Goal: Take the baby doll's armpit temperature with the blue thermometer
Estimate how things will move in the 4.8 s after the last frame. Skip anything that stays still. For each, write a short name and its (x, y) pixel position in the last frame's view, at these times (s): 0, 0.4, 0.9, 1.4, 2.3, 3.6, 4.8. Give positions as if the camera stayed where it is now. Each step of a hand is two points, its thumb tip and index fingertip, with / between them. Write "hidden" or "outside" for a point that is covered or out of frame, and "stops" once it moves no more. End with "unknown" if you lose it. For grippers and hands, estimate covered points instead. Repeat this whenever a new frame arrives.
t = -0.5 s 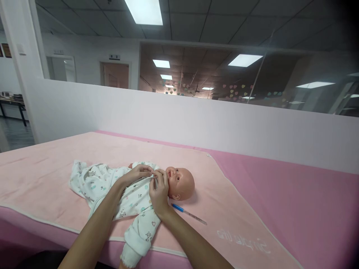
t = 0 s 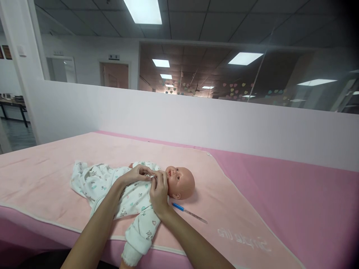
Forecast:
left hand: (152, 179)/(154, 176) (152, 177)/(153, 177) (152, 176)/(154, 177) (151, 180)/(154, 177) (151, 177)/(152, 178) (152, 175)/(156, 173) (138, 179)/(140, 174)
right hand: (155, 177)/(150, 173) (156, 177)/(149, 173) (155, 178)/(150, 172) (156, 178)/(151, 172) (153, 178)/(149, 170) (153, 180)/(150, 171) (142, 181)/(141, 181)

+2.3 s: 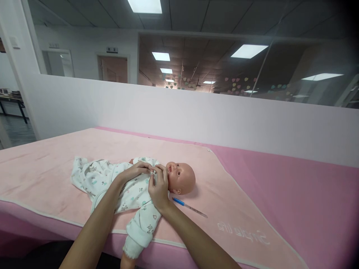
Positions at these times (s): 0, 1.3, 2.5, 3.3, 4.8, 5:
left hand: (152, 172)/(153, 174) (153, 170)/(157, 168) (139, 175)/(141, 170) (139, 172)/(139, 171) (138, 181)/(142, 171) (139, 181)/(140, 173)
right hand: (154, 174)/(150, 166) (154, 175)/(150, 166) (143, 177)/(142, 177) (142, 173)/(138, 174) stops

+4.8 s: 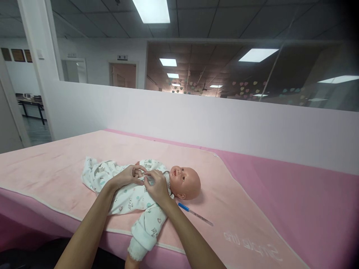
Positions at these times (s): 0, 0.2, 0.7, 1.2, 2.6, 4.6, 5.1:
white patterned baby onesie: (133, 194) (133, 194) (133, 194) (132, 194) (127, 196) (126, 190) (126, 190)
left hand: (144, 184)/(147, 174) (144, 184)/(145, 175) (145, 179)/(144, 178) (134, 187)/(137, 180) (131, 185)/(131, 183) unknown
right hand: (147, 177)/(143, 175) (148, 177)/(144, 175) (154, 176)/(147, 171) (155, 177)/(147, 174) (135, 181)/(134, 183) stops

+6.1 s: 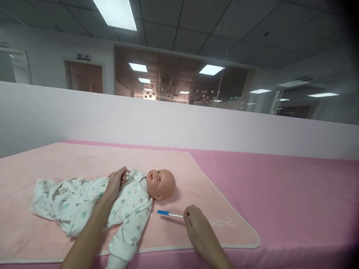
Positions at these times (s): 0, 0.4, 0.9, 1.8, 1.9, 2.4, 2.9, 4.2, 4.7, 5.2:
blue-tipped glass thermometer: (173, 215) (178, 144) (156, 150) (182, 139) (181, 137) (186, 135) (179, 140) (171, 203) (172, 207) (172, 207)
left hand: (126, 166)/(129, 171) (122, 166)/(125, 168) (119, 165)/(121, 168) (116, 165)/(118, 168) (116, 165)/(119, 168) (116, 165)/(118, 168) (116, 165)/(118, 168) (136, 183)/(140, 184) (134, 185)/(142, 178) (134, 182)/(136, 179)
right hand: (187, 210)/(185, 220) (185, 143)/(195, 158) (164, 140)/(174, 147) (182, 140)/(194, 147) (183, 137)/(196, 145) (185, 135)/(199, 143) (178, 142)/(190, 150) (182, 188)/(184, 204) (181, 197)/(184, 194) (133, 182)/(125, 178)

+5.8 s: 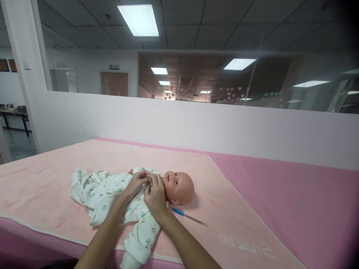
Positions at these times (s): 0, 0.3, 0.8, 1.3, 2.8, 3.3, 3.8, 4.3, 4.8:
left hand: (149, 181)/(151, 178) (149, 181)/(151, 179) (148, 181)/(151, 176) (149, 182)/(150, 177) (149, 181)/(151, 180) (144, 176)/(145, 178) (136, 188)/(137, 188) (135, 185)/(136, 186) (136, 183)/(136, 179)
right hand: (151, 188)/(145, 176) (153, 189)/(146, 176) (153, 185)/(145, 177) (153, 184)/(147, 177) (153, 184)/(147, 178) (153, 184)/(146, 180) (140, 188)/(137, 186) (137, 188)/(136, 183) (136, 187)/(135, 187)

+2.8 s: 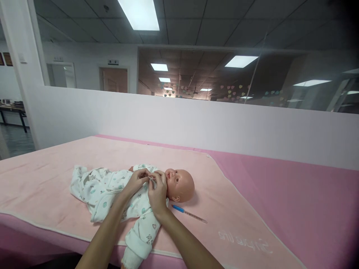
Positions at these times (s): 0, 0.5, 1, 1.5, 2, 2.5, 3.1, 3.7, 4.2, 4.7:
left hand: (149, 179)/(151, 177) (145, 173)/(146, 175) (137, 185)/(138, 185) (136, 183)/(137, 183) (137, 180)/(137, 176) (134, 180)/(136, 177) (135, 181)/(138, 180) (126, 192)/(132, 184) (122, 189)/(124, 188) (123, 186)/(128, 180)
right hand: (154, 181)/(148, 175) (154, 181)/(147, 177) (142, 185)/(138, 183) (138, 185)/(137, 180) (137, 184)/(136, 184) (137, 184)/(137, 186) (138, 184)/(137, 183) (140, 183)/(140, 187) (140, 184)/(141, 189) (142, 185)/(140, 190)

